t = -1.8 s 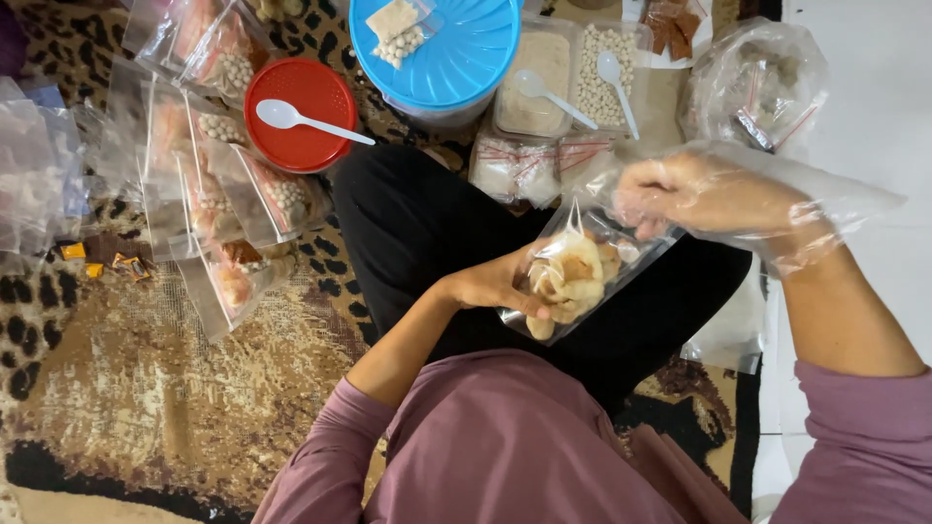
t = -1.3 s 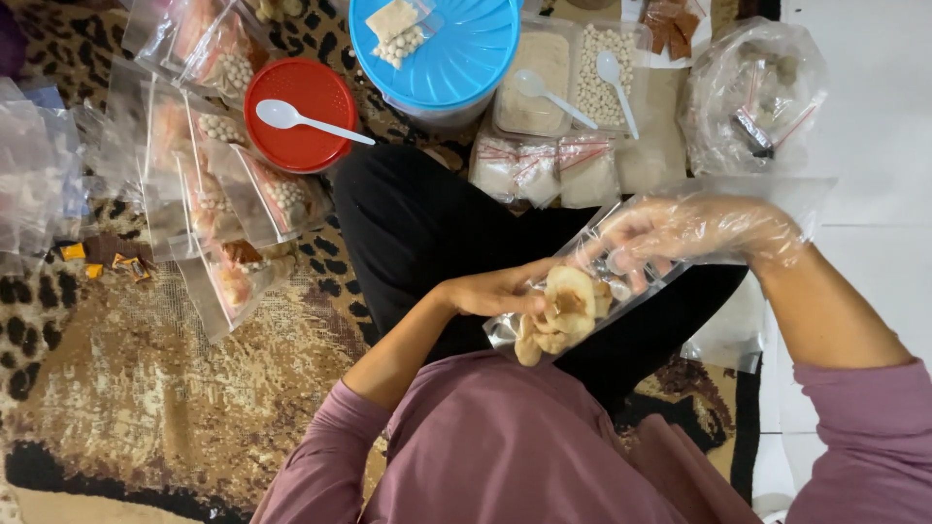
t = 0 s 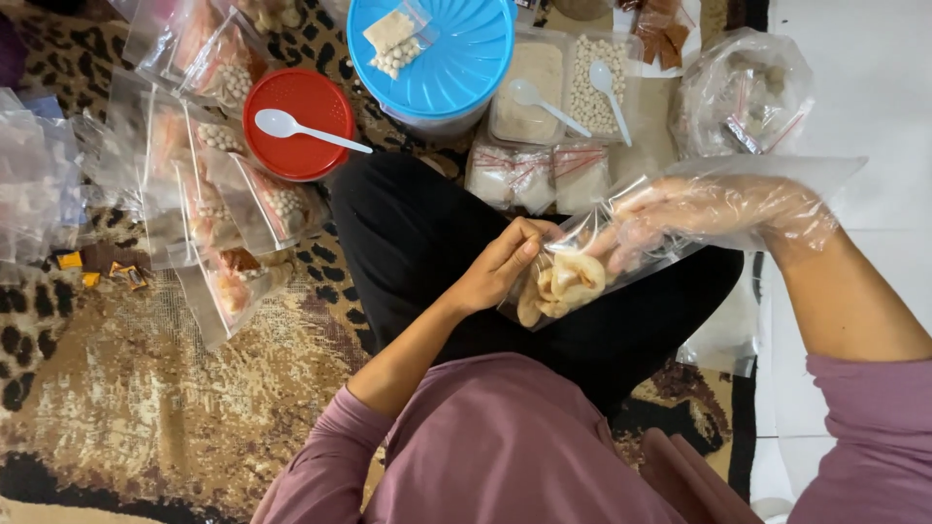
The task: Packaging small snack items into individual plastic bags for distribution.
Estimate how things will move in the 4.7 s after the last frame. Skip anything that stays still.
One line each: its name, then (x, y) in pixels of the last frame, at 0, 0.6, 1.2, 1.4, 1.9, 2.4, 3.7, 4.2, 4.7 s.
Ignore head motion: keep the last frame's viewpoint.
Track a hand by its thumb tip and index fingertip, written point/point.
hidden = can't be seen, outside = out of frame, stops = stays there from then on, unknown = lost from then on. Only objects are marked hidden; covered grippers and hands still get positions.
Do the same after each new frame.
clear zip bag of pale crackers: (571, 274) (563, 262) (581, 195) (562, 191) (563, 195) (580, 193) (568, 218) stops
small sachet of beige powder: (389, 31) (389, 31) (389, 31) (389, 31) (403, 0) (635, 14) (578, 177) (574, 181) (568, 199)
left hand: (534, 243)/(535, 253) (535, 295)/(574, 241) (561, 235)/(573, 192) (564, 220)/(566, 188) (567, 218)/(567, 191) (551, 236)/(576, 198) (555, 240)/(577, 213) stops
right hand: (622, 231)/(585, 260) (604, 221)/(578, 245) outside (399, 19)/(419, 11) outside (655, 4)/outside (598, 166)/(572, 157) (586, 162)/(573, 156) (581, 178)/(570, 185)

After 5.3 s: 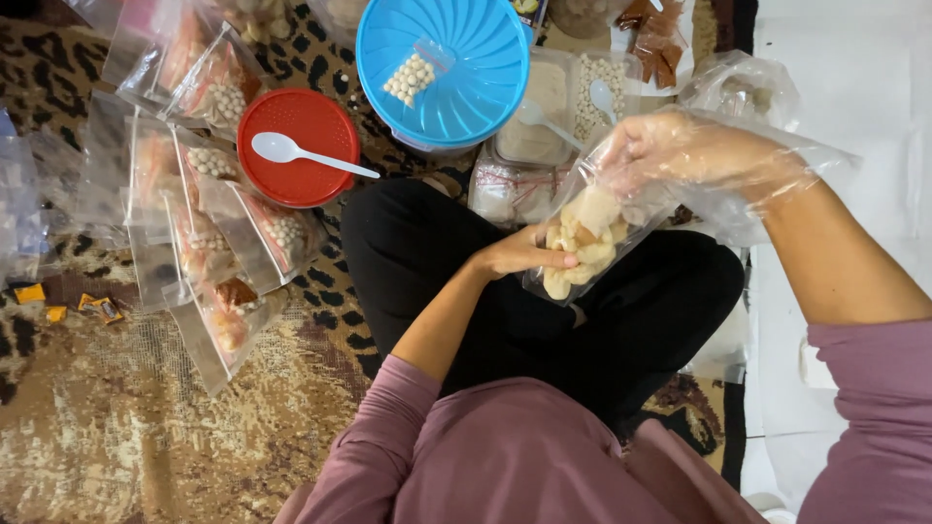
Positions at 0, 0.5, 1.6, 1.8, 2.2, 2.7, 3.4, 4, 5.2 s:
clear zip bag of pale crackers: (588, 233) (584, 247) (579, 255) (579, 254) (592, 229) (569, 232) (593, 217) (579, 227) (590, 239)
small sachet of beige powder: (597, 208) (573, 233) (558, 242) (558, 240) (575, 225) (560, 201) (564, 207) (567, 212) (576, 232)
small sachet of white balls: (411, 77) (411, 77) (411, 77) (411, 77) (411, 77) (411, 77) (420, 97) (633, 155) (629, 197)
left hand: (575, 264)/(591, 233) (577, 270)/(591, 244) (579, 276)/(590, 238) (579, 275)/(590, 232) (578, 269)/(592, 222) (576, 251)/(580, 202) (568, 247)/(570, 222) (573, 258)/(578, 216) (576, 274)/(594, 230)
right hand: (609, 186)/(601, 179) (599, 227)/(585, 218) (592, 205)/(578, 213) (592, 202)/(586, 219) (621, 154)/(618, 168) (423, 77)/(438, 25) (396, 106)/(426, 55) (652, 149)/(648, 129) (619, 207)/(614, 186)

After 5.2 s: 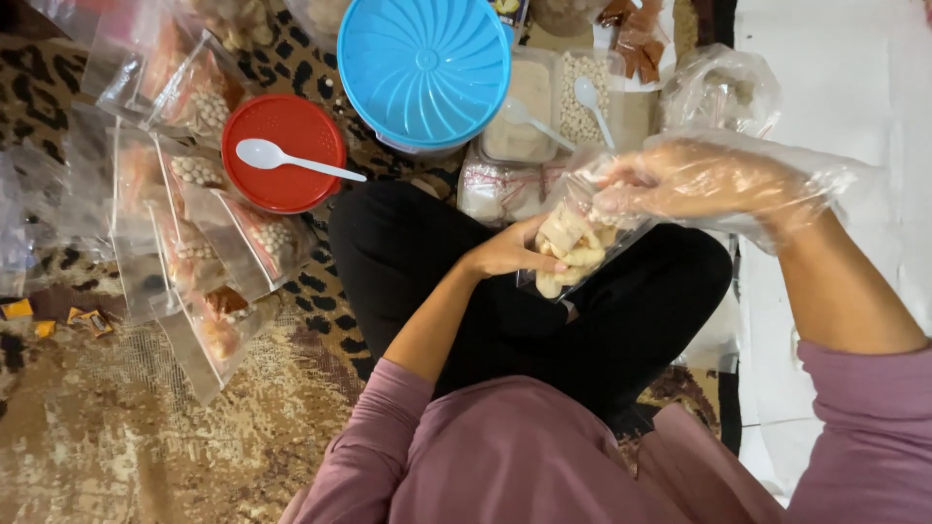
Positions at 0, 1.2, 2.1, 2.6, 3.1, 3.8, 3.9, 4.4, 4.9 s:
clear zip bag of pale crackers: (577, 236) (564, 243) (553, 241) (549, 240) (551, 232) stops
small sachet of white balls: (612, 192) (584, 223) (561, 224) (551, 234) (543, 232) (553, 230) stops
left hand: (564, 271)/(581, 226) (560, 237)/(570, 232) (532, 200)/(539, 204) stops
right hand: (601, 203)/(596, 182) (590, 199)/(579, 206) (578, 206)/(580, 193) (566, 221)/(571, 220) (554, 195)/(558, 193) (561, 179)/(558, 192) (556, 186)/(552, 205) (557, 185)/(544, 198) (550, 185)/(541, 206)

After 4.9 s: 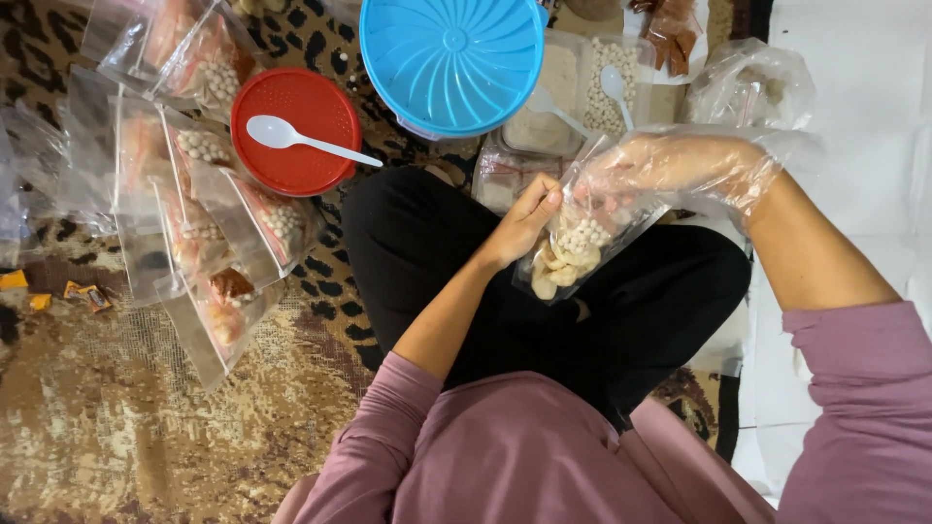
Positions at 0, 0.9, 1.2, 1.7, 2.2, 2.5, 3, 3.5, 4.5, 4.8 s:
clear zip bag of pale crackers: (580, 229) (582, 231) (582, 231) (583, 233) (590, 223) (589, 220) (564, 207) (576, 204) (584, 195) (583, 195)
small sachet of white balls: (584, 234) (578, 221) (577, 225) (574, 223) (577, 218) (575, 217) (557, 195) (568, 195) (576, 192) (576, 194)
left hand: (556, 191)/(560, 201) (581, 236)/(565, 172) (578, 242)/(566, 175) (576, 243)/(566, 169) (573, 244)/(555, 159) (573, 240)/(554, 164) (568, 218)/(538, 158) (581, 212)/(544, 161) (591, 207)/(557, 158) (589, 208)/(556, 159)
right hand: (583, 186)/(570, 205) (604, 178)/(601, 194) (588, 212)/(588, 221) (587, 188)/(582, 196) (608, 182)/(591, 185) (695, 88)/(673, 102) (718, 125)/(706, 127) (690, 43)/(683, 46) (655, 31)/(657, 56) (646, 30)/(656, 67)

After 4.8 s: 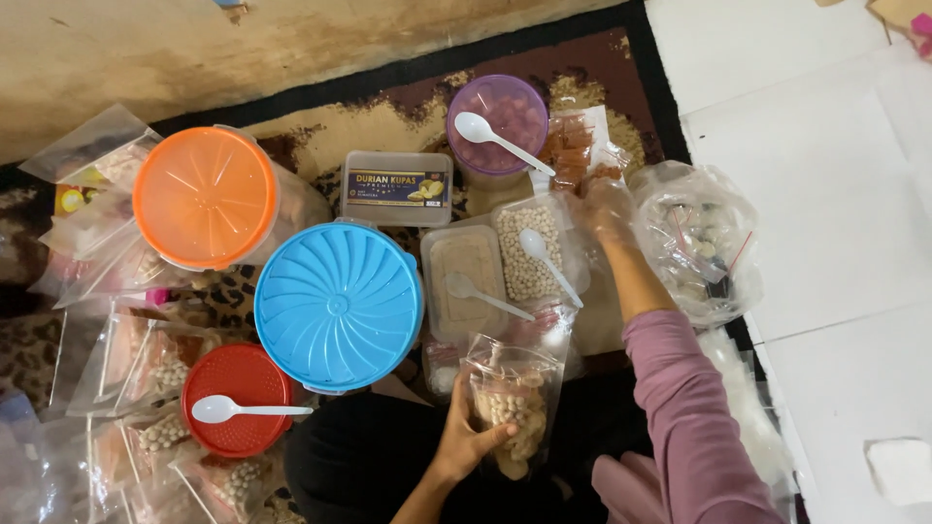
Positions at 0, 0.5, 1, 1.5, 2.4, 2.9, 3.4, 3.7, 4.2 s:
clear zip bag of pale crackers: (511, 405) (515, 404) (518, 406) (517, 403) (503, 413) (509, 408) (525, 438) (524, 460) (524, 467)
small sachet of white balls: (504, 405) (507, 406) (512, 407) (512, 401) (497, 408) (504, 407) (515, 435) (511, 456) (518, 462)
small reddish-brown seasoning sachet: hidden hidden (574, 186) (589, 186) (587, 295) (569, 283) (546, 388) (540, 435) (537, 470)
left hand: (514, 427)/(482, 364) (516, 427)/(484, 365) (520, 429)/(486, 364) (519, 427)/(486, 364) (511, 435)/(466, 368) (519, 435)/(479, 365) (519, 468)/(487, 383) (523, 496)/(499, 404) (517, 494)/(498, 403)
right hand: (560, 187)/(589, 205) (568, 193)/(577, 199) (572, 194)/(577, 203) (570, 199)/(596, 183) (569, 286)/(580, 282) (567, 271)/(573, 268) (554, 386)/(557, 344) (546, 432)/(534, 417) (547, 465)/(533, 454)

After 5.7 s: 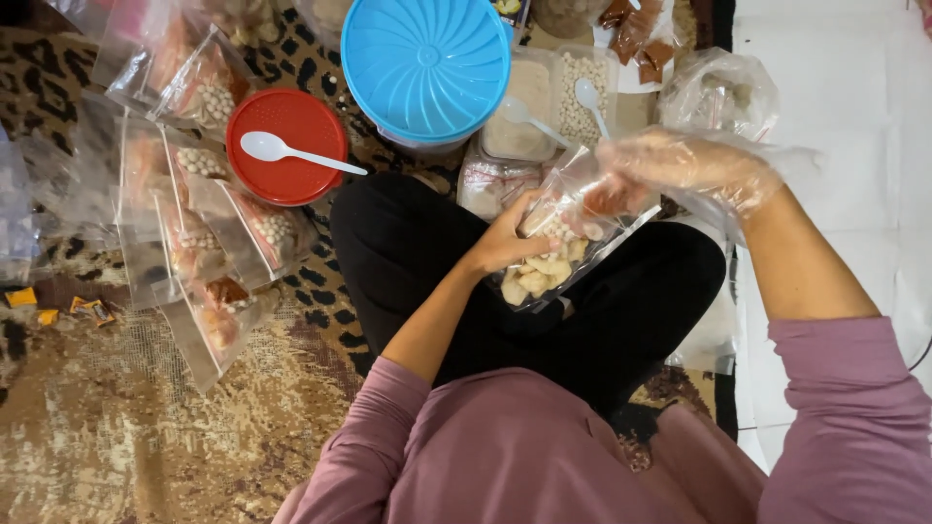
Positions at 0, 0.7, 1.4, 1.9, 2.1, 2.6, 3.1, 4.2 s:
small reddish-brown seasoning sachet: (607, 198) (590, 197) (596, 216) (583, 247) (580, 251) (578, 259) (574, 259) (586, 249)
left hand: (558, 249)/(556, 194) (557, 251)/(555, 198) (561, 249)/(558, 197) (563, 253)/(559, 197) (557, 236)/(557, 193) (540, 209)/(543, 217) (541, 209)/(543, 217) (566, 255)/(541, 189)
right hand: (609, 150)/(608, 176) (611, 184)/(603, 180) (615, 196)/(600, 195) (595, 239)/(589, 250) (593, 244)/(576, 250) (577, 246)/(582, 250) (576, 237)/(590, 236) (602, 188)/(612, 194)

